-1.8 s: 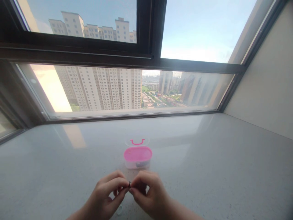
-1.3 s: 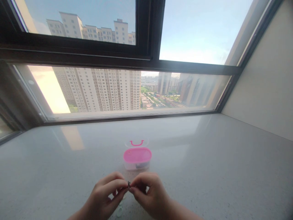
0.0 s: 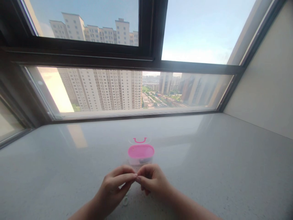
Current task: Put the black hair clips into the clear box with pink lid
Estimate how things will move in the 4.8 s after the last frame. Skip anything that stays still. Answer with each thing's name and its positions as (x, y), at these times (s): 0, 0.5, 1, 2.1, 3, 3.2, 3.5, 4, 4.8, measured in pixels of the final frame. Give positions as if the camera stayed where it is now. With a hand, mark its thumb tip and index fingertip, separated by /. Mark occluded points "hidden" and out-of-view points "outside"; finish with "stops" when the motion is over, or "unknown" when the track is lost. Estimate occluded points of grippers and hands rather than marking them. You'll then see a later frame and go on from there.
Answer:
small pale hair tie: hidden hidden hidden (123, 186) hidden hidden hidden hidden (123, 174)
small pale hair tie: hidden (129, 188) (129, 188) (129, 188) hidden hidden hidden hidden (137, 175)
left hand: (131, 180)/(139, 179) (131, 177)/(137, 172) (132, 174)/(135, 171) (133, 151)/(132, 152) (122, 180)/(123, 180) (120, 185)/(124, 186) (124, 183)/(124, 189) (124, 171)/(124, 166) (125, 175)/(122, 180)
right hand: (134, 178)/(136, 181) (139, 183)/(133, 173) (141, 184)/(133, 172) (138, 194)/(129, 181) (134, 192)/(129, 183) (136, 192)/(126, 184) (135, 191)/(128, 188) (135, 186)/(132, 184) (137, 176)/(136, 181)

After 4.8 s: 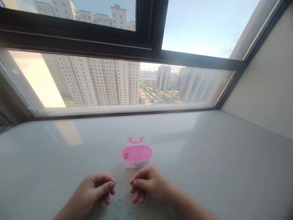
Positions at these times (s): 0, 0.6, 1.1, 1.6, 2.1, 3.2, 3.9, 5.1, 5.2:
small pale hair tie: (132, 182) (131, 187) (130, 190) (129, 191) stops
left hand: (118, 182)/(115, 187) (118, 185)/(114, 192) (118, 185)/(112, 192) (117, 184)/(113, 191) (118, 187)/(113, 194) (117, 190)/(112, 195) stops
right hand: (131, 184)/(131, 187) (129, 192)/(131, 191) (129, 195)/(131, 195) (129, 195)/(130, 196) (128, 193)/(130, 197) (128, 196)/(130, 197) stops

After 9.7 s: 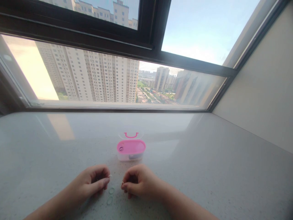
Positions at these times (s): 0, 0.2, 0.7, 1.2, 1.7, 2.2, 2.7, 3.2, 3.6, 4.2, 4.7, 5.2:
small pale hair tie: (122, 184) (122, 184) (122, 184) (122, 184) (122, 180) (125, 176) (124, 178) (122, 183) (122, 185) (122, 185) (124, 184) (124, 186)
right hand: (122, 189)/(123, 189) (122, 190)/(123, 189) (122, 190)/(123, 189) (121, 191)/(123, 187) (121, 185)/(124, 184) (123, 177)/(126, 178) (122, 180)/(126, 181) (121, 190)/(123, 186) (120, 193)/(123, 188) (120, 191)/(123, 187) (124, 186)/(121, 186) (123, 189)/(123, 185)

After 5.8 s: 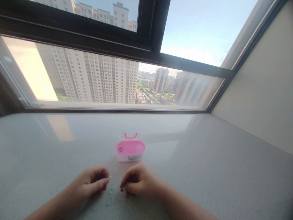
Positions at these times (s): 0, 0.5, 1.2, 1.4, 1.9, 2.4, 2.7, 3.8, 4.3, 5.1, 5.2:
right hand: (126, 190)/(120, 190) (126, 191)/(121, 189) (121, 192)/(123, 184) (122, 192)/(121, 183) (123, 193)/(120, 186) (122, 192)/(122, 186) (122, 190)/(123, 185) (121, 189)/(119, 187) (122, 185)/(120, 187) (131, 163)/(134, 176) (130, 164)/(132, 173)

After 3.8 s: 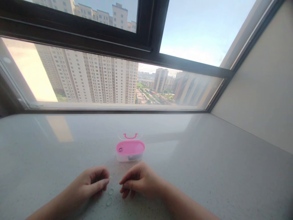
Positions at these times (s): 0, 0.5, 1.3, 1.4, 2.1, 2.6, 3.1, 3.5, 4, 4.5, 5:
small pale hair tie: hidden hidden hidden hidden (127, 170) (126, 171) (126, 174) (125, 179) stops
right hand: (121, 189)/(119, 187) (122, 185)/(121, 188) (131, 163)/(134, 176) (130, 164)/(132, 173) (128, 168)/(127, 172) (127, 169)/(126, 172) (125, 173)/(126, 173) (124, 178)/(124, 178) stops

